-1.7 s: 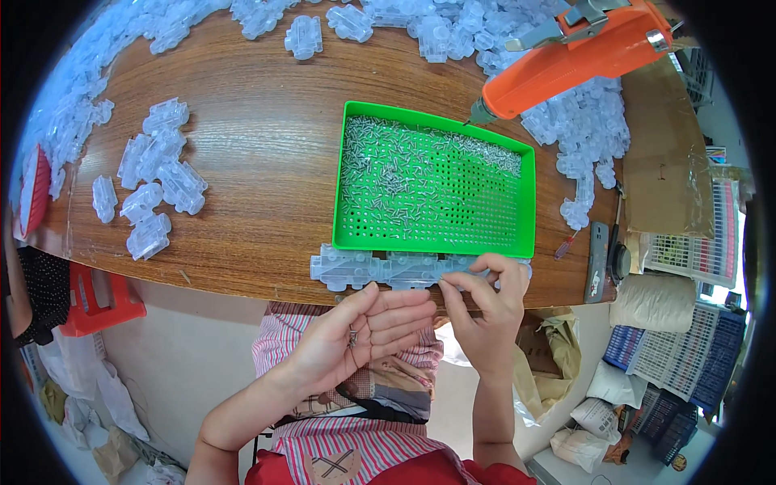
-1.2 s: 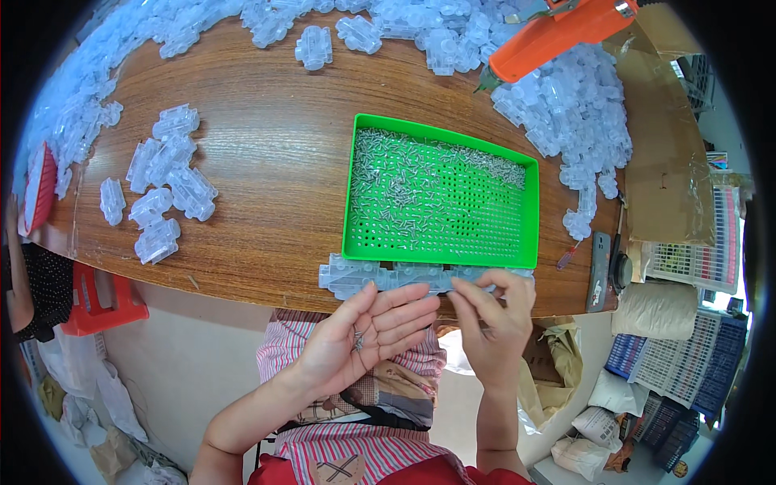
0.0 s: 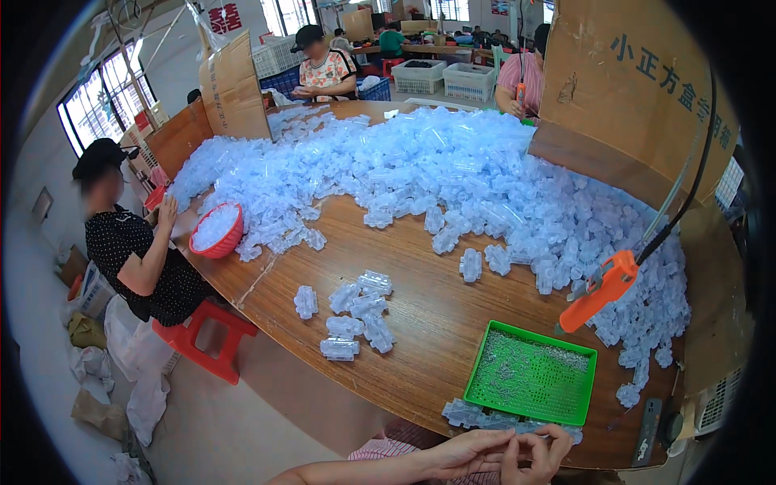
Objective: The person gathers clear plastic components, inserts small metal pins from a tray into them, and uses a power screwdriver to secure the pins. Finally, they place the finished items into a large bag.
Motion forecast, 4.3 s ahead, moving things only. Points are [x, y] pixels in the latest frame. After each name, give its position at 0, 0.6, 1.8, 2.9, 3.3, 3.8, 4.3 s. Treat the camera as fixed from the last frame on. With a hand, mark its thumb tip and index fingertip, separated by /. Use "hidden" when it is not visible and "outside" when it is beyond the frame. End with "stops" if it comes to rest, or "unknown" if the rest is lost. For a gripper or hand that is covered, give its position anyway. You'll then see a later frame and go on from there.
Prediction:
handful of small metal pins: hidden hidden hidden [462, 467] [443, 460] [417, 450] [447, 451]
left hand: [507, 429]/[523, 439] [493, 442]/[496, 457] [468, 429]/[477, 450] [474, 419]/[516, 447] [447, 418]/[481, 444] [433, 409]/[470, 434] [452, 400]/[504, 423]
right hand: [513, 443]/[522, 439] [497, 464]/[504, 451] [508, 444]/[508, 437] [473, 465]/[474, 454] [500, 435]/[503, 428] [496, 434]/[499, 425] [476, 459]/[477, 444]

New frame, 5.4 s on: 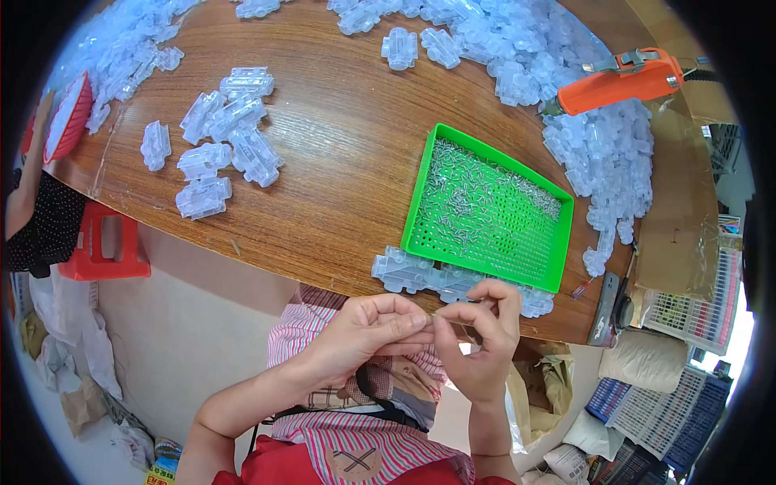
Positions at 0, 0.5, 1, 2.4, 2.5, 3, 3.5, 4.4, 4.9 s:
handful of small metal pins: hidden hidden [369, 334] hidden hidden hidden hidden [364, 332] [337, 315]
left hand: [416, 310]/[425, 318] [379, 278]/[406, 298] [359, 249]/[438, 280] [410, 309]/[423, 321] [410, 311]/[423, 322] [370, 278]/[395, 317] [367, 273]/[392, 312] [343, 245]/[435, 272] [372, 242]/[460, 267]
right hand: [437, 322]/[445, 314] [441, 292]/[444, 282] [417, 335]/[421, 318] [426, 326]/[432, 310] [426, 326]/[430, 314] [417, 298]/[422, 292] [418, 298]/[419, 290] [428, 332]/[429, 323] [398, 341]/[393, 329]

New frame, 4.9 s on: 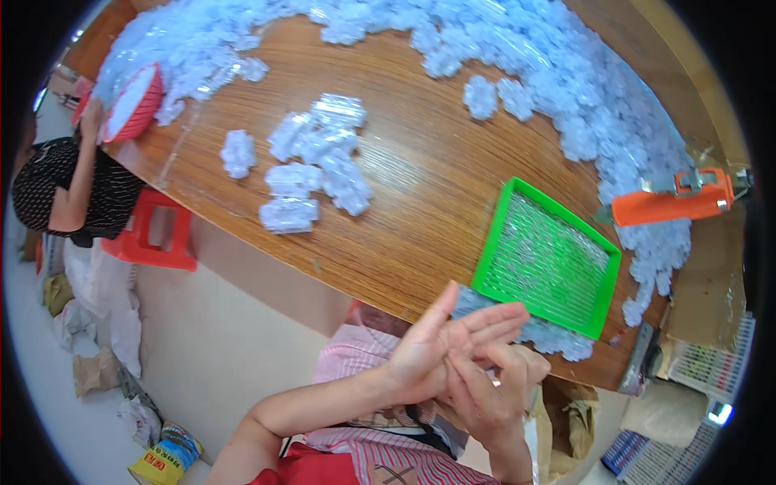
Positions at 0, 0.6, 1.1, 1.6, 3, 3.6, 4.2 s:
orange power screwdriver: [668, 201] [668, 201] [668, 201] [668, 201] [647, 209] [606, 330] [622, 347]
handful of small metal pins: [406, 341] [380, 318] [401, 309] [424, 299] hidden hidden hidden
left hand: [447, 279]/[517, 309] [356, 252]/[413, 239] unknown
right hand: [456, 370]/[456, 359] [462, 328]/[469, 322] [460, 317]/[465, 311] [602, 278]/[640, 256] [688, 240]/[641, 173] [644, 365]/[617, 284] [663, 344]/[661, 263]

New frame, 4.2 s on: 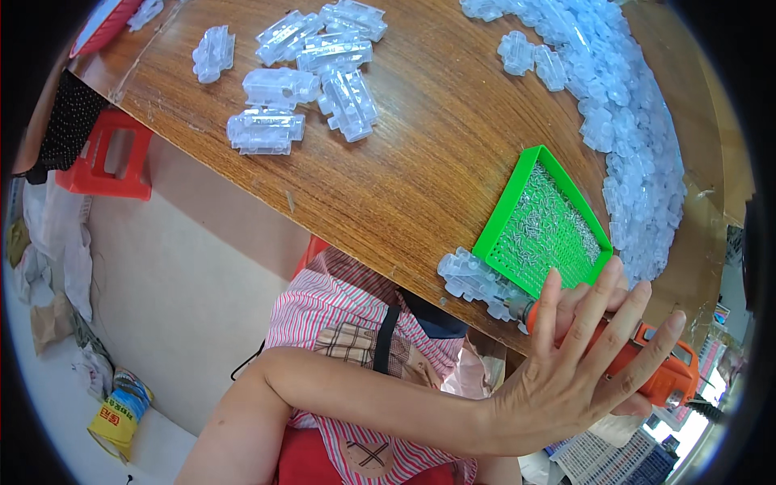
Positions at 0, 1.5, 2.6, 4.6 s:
orange power screwdriver: [612, 352] [594, 353] [589, 357] [613, 350]
left hand: [638, 410]/[664, 311] [477, 283]/[458, 255] [477, 286]/[456, 259] [464, 301]/[461, 251]
right hand: [651, 360]/[666, 287] [602, 446]/[592, 293] [588, 426]/[574, 310] [638, 413]/[598, 299]

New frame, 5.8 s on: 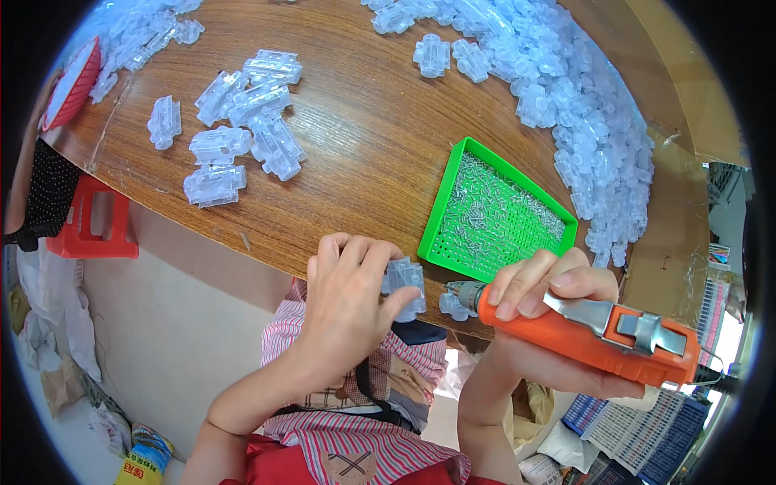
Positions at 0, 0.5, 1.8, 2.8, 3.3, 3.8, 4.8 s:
orange power screwdriver: [586, 330] [553, 325] [614, 314] [614, 309] [604, 333] [559, 365] [525, 371]
clear plastic component: [404, 289] [403, 292] [383, 246] [416, 185] stops
clear plastic component: [457, 304] [457, 304] [457, 304] [457, 304] [432, 302] [399, 305] [402, 302]
left hand: [406, 290]/[393, 255] [409, 311]/[396, 268] [399, 252]/[372, 220] [448, 308]/[442, 282] [422, 323]/[426, 284] [393, 324]/[399, 283] [396, 324]/[400, 284]
right hand: [633, 417]/[568, 278] [597, 367]/[510, 281] [659, 381]/[604, 258] [645, 370]/[600, 259] [636, 391]/[589, 288] [500, 354]/[514, 324] [517, 442]/[507, 394]

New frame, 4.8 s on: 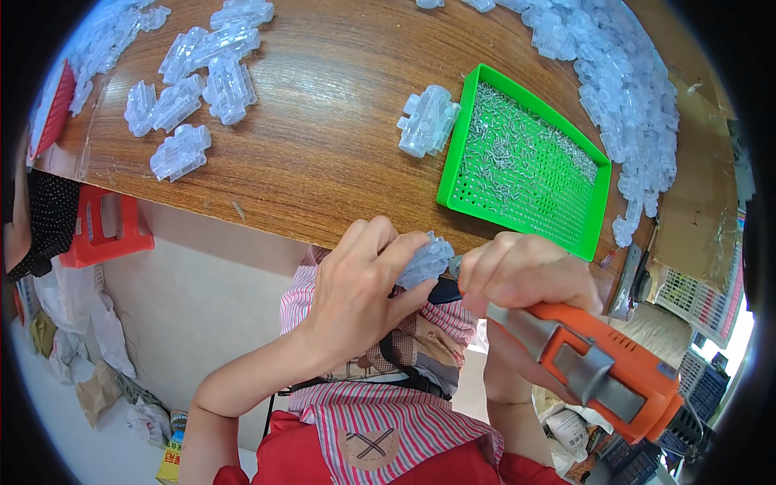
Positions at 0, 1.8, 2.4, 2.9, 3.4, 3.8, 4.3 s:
orange power screwdriver: [570, 347] [590, 306] [612, 320] [583, 328] [615, 328] [675, 260] [689, 264]
clear plastic component: [424, 259] [430, 247] [420, 241] [419, 240] [417, 240] [370, 95] [403, 83]
left hand: [419, 285]/[420, 239] [425, 255]/[407, 263] [414, 251]/[399, 265] [417, 250]/[401, 266] [413, 248]/[395, 258] [356, 88]/[334, 99] [511, 251]/[504, 231]
right hand: [556, 434]/[548, 376] [555, 339]/[503, 226] [582, 318]/[563, 271] [568, 409]/[523, 280] [599, 399]/[547, 261] [679, 271]/[649, 193] [693, 254]/[668, 201]

